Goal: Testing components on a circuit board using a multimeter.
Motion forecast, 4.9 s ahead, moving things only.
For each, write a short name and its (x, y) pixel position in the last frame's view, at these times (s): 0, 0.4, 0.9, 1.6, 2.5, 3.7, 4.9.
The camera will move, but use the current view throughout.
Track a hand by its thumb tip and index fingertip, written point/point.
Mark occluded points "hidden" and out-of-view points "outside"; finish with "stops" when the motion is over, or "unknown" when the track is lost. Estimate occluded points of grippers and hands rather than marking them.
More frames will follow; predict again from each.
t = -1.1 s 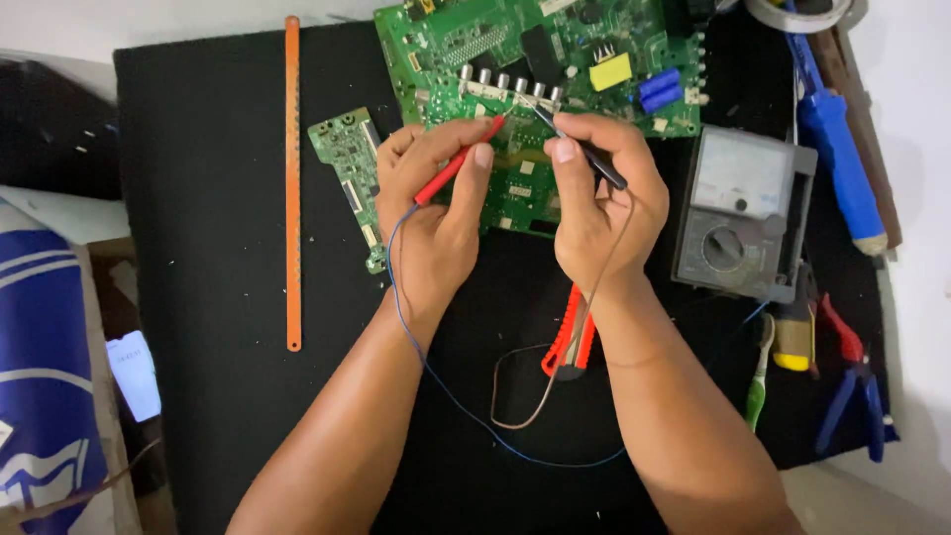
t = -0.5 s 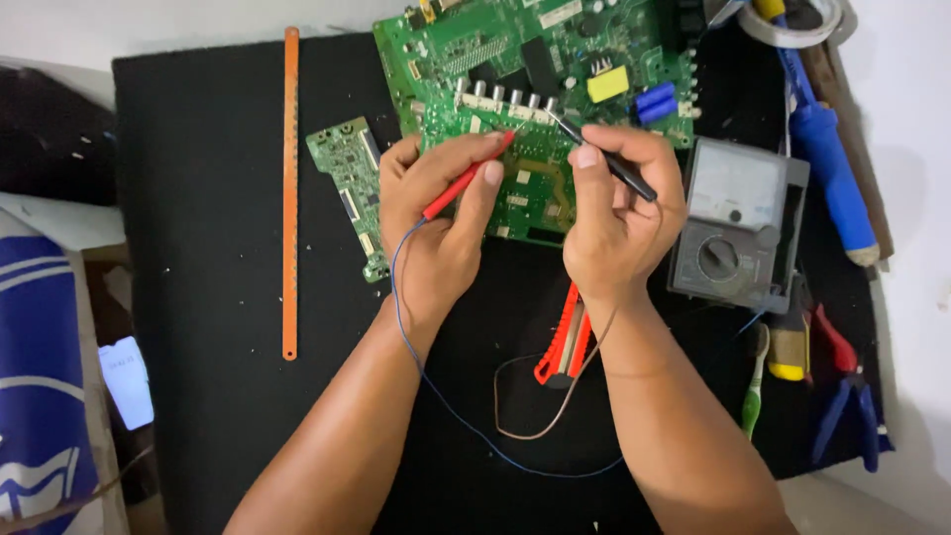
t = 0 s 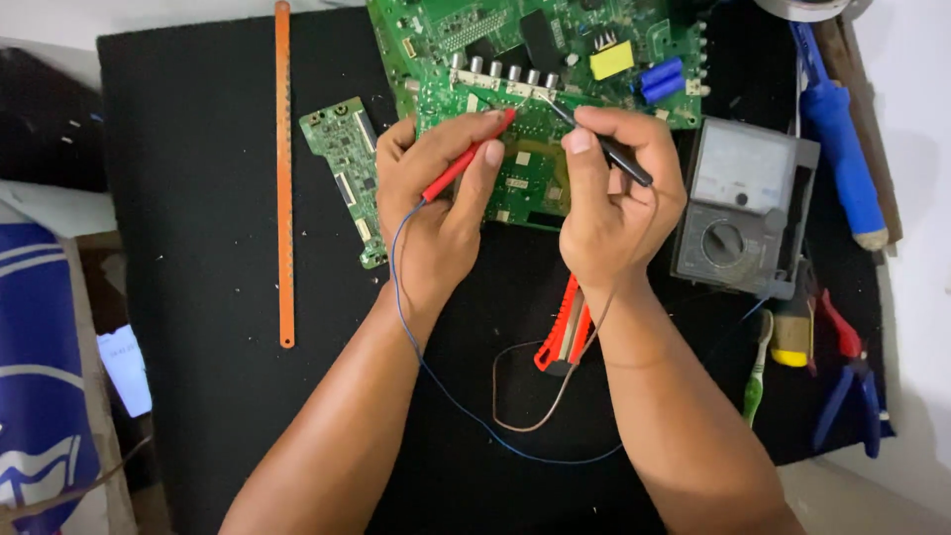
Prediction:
black multimeter probe: (605, 144) (600, 145) (598, 141) (607, 124) (644, 132) (599, 133) (584, 139)
left hand: (507, 143)/(507, 117) (505, 141)/(508, 119) (501, 152)/(502, 125) (514, 143)/(516, 113) (498, 147)/(498, 121) (506, 158)/(501, 131) (489, 156)/(487, 136)
right hand: (580, 132)/(582, 121) (574, 131)/(578, 121) (571, 136)/(576, 117) (586, 125)/(590, 98) (624, 126)/(629, 95) (579, 132)/(582, 111) (562, 140)/(567, 118)

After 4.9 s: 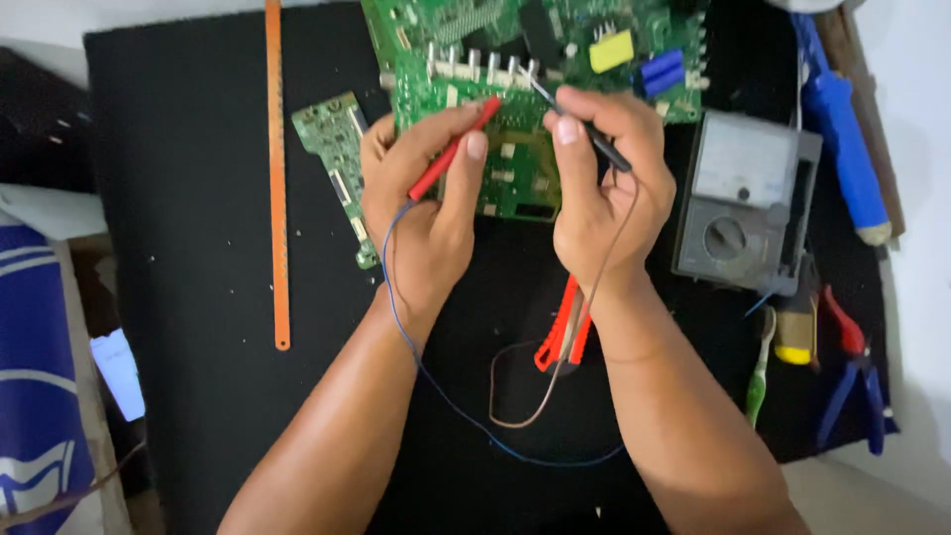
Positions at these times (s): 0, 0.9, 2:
black multimeter probe: (584, 126) (576, 126) (566, 141)
left hand: (485, 144)/(483, 123) (463, 129)/(455, 101) (468, 139)/(466, 115)
right hand: (562, 127)/(567, 104) (549, 126)/(551, 99) (545, 142)/(549, 119)

